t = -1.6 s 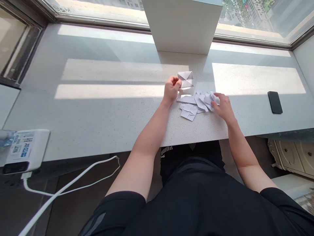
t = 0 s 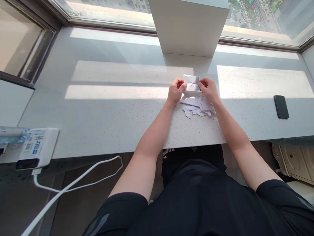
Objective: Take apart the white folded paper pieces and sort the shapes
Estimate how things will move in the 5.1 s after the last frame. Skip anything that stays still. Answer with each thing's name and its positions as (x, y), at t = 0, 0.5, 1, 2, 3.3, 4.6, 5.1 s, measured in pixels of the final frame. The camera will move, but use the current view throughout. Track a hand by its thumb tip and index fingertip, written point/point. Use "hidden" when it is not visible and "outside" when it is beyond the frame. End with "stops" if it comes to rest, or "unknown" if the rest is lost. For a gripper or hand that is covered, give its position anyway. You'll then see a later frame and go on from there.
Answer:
folded paper envelopes: (192, 83) (195, 84) (195, 85) (196, 86) (208, 62) stops
folded paper hearts: hidden hidden hidden outside hidden (208, 90) (186, 80)
left hand: (188, 81)/(183, 85) (188, 85)/(189, 86) (188, 85)/(189, 82) (188, 87)/(189, 87) (190, 88)/(190, 90) (190, 83)/(189, 87) unknown
right hand: (194, 81)/(197, 85) (194, 84)/(198, 84) (197, 88)/(200, 87) (197, 87)/(201, 87) (210, 60)/(212, 60) (206, 96)/(212, 93) (190, 88)/(190, 87)

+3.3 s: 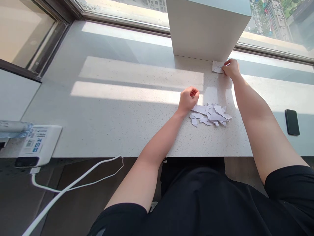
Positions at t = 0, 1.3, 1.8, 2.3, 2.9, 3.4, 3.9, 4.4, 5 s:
folded paper hearts: hidden (217, 98) (195, 85) stops
folded paper butterfly: hidden hidden hidden hidden hidden (216, 119) (216, 119) (216, 119) (222, 122)
right hand: (220, 65)/(223, 65) (214, 104)/(221, 101) (198, 94)/(199, 93) (212, 115)/(217, 113) (210, 115)/(220, 112) (199, 94)/(202, 93) (200, 92)/(202, 91) (208, 103)/(210, 98) (219, 113)/(218, 108)

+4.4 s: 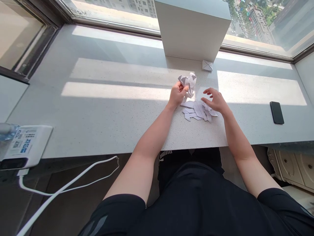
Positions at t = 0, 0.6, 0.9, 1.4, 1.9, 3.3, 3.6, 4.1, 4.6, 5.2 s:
folded paper butterfly: (209, 114) (215, 117) (214, 120) (217, 120) stops
right hand: (200, 100)/(202, 95) (211, 109)/(210, 105) (208, 113)/(206, 109) (219, 108)/(218, 103) (204, 113)/(207, 103) (191, 116)/(189, 108) (208, 106)/(203, 98) (204, 111)/(204, 106) (209, 97)/(209, 99) (202, 85)/(198, 84)

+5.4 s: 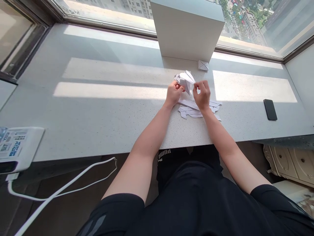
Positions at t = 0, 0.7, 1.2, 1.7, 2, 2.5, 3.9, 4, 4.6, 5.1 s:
folded paper hearts: (185, 81) (183, 80) (189, 83) (190, 84) (191, 84) (196, 79) (216, 68) stops
right hand: (196, 87)/(192, 87) (188, 93)/(185, 92) (188, 88)/(190, 89) (188, 90)/(190, 88) (188, 91)/(190, 89) (196, 87)/(196, 87) unknown

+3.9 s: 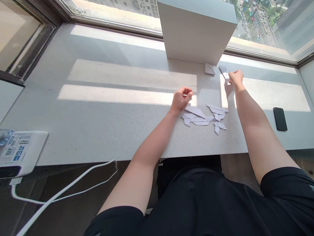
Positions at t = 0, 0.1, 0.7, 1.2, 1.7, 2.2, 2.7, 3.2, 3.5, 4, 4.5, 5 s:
folded paper boats: (217, 109) (217, 109) (217, 109) (218, 111) (211, 104) (201, 95) (199, 92) (200, 92) (200, 92) (198, 96) (202, 95) (203, 96)
left hand: (192, 92)/(192, 93) (192, 92)/(192, 93) (191, 91)/(191, 91) (192, 91)/(192, 92) (197, 93)/(196, 92) (191, 87)/(190, 90) (188, 86)/(189, 89) (187, 87)/(190, 89) (188, 87)/(190, 89) (190, 89)/(192, 91) stops

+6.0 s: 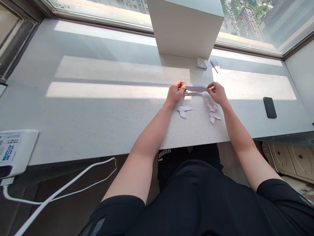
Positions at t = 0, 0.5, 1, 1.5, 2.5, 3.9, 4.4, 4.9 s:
right hand: (207, 90)/(207, 89) (206, 91)/(207, 90) (207, 90)/(206, 89) (207, 90)/(206, 89) (208, 90)/(207, 89) (204, 91)/(207, 89) (205, 90)/(206, 89) (206, 85)/(209, 83)

